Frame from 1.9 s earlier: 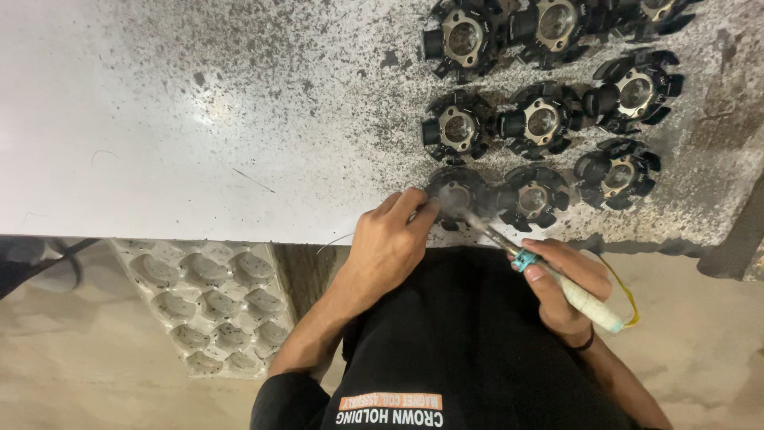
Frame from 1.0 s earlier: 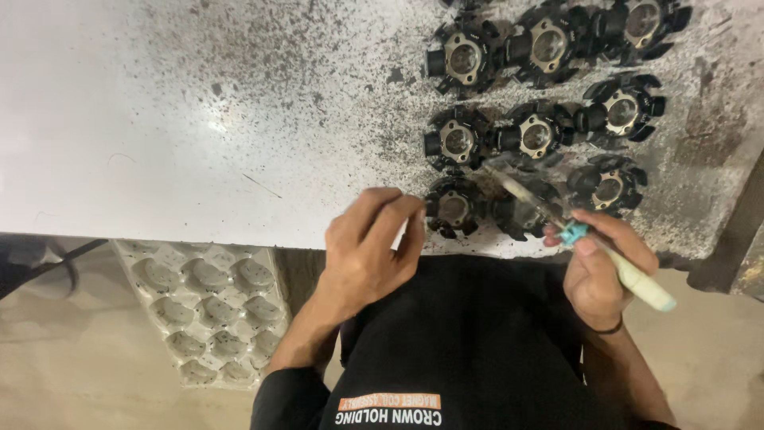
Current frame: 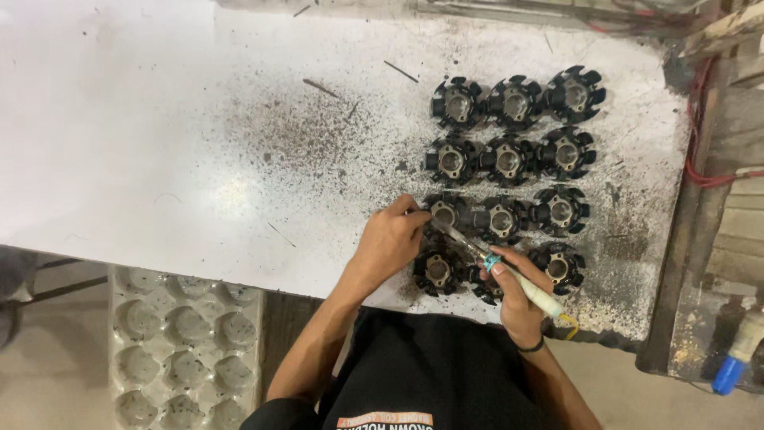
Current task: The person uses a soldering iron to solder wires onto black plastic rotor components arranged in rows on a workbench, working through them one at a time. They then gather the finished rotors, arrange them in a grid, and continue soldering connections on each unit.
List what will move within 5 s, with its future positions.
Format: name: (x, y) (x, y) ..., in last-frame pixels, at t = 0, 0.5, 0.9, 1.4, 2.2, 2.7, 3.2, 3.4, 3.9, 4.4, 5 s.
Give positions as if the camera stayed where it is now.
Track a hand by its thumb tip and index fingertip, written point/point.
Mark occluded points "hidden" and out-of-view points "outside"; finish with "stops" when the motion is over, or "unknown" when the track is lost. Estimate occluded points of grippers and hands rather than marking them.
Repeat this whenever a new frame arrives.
soldering iron with cream handle and teal collar: (498, 266) (499, 258) (499, 254) (497, 253) (502, 202) (504, 196) (507, 198) (506, 199) (504, 203) (539, 158) (510, 136)
thin solder wire: hidden hidden hidden hidden hidden (359, 281) (364, 278) (365, 277) (366, 274) (362, 271) (362, 258)
left hand: (419, 224)/(429, 217) (419, 218)/(428, 213) (421, 213)/(428, 208) (423, 210)/(428, 206) (421, 146)/(436, 139) (430, 159)/(435, 154) (429, 157)/(435, 154) (429, 160)/(436, 156) (428, 160)/(433, 156) (426, 132)/(440, 126) (431, 106)/(437, 99)
right hand: (500, 265)/(496, 249) (500, 260)/(496, 242) (497, 254)/(494, 236) (498, 254)/(495, 236) (502, 200)/(502, 182) (506, 195)/(501, 180) (511, 194)/(505, 180) (510, 196)/(504, 181) (506, 200)/(502, 185) (542, 159)/(538, 143) (511, 137)/(508, 119)

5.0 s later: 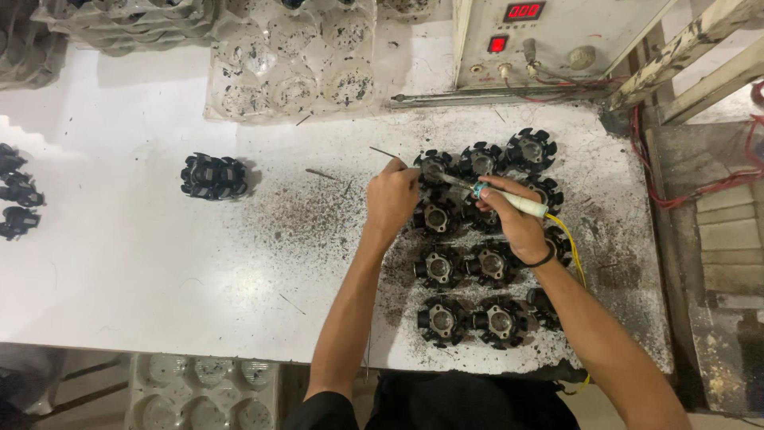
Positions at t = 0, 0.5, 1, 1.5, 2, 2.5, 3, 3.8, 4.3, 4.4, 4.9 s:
soldering iron with cream handle and teal collar: (487, 192) (488, 192) (489, 192) (489, 192) (492, 189) (489, 190) (539, 179) (538, 186) stops
thin solder wire: (370, 322) (370, 327) (370, 327) (373, 328) (374, 322) (373, 326) (380, 271) (383, 344) stops
left hand: (414, 177)/(419, 171) (410, 173)/(421, 168) (414, 174)/(420, 167) (417, 174)/(423, 172) (417, 175)/(422, 171) (419, 171)/(422, 168) (432, 72)/(445, 68) (462, 170)/(466, 166) stops
right hand: (488, 193)/(482, 179) (488, 192)/(483, 179) (490, 190)/(484, 178) (490, 191)/(483, 179) (491, 190)/(485, 177) (491, 190)/(484, 178) (540, 176)/(534, 164) (538, 183)/(531, 173) (543, 184)/(536, 173) stops

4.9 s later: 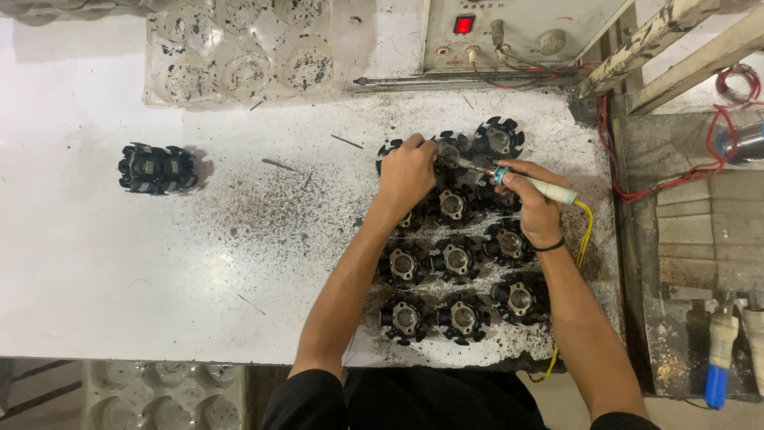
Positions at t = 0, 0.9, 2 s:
soldering iron with cream handle and teal collar: (509, 178) (514, 231) (515, 227)
left hand: (431, 156)/(433, 153) (431, 207)/(435, 202) (434, 205)/(437, 203)
right hand: (509, 176)/(501, 165) (516, 227)/(509, 215) (518, 225)/(510, 212)

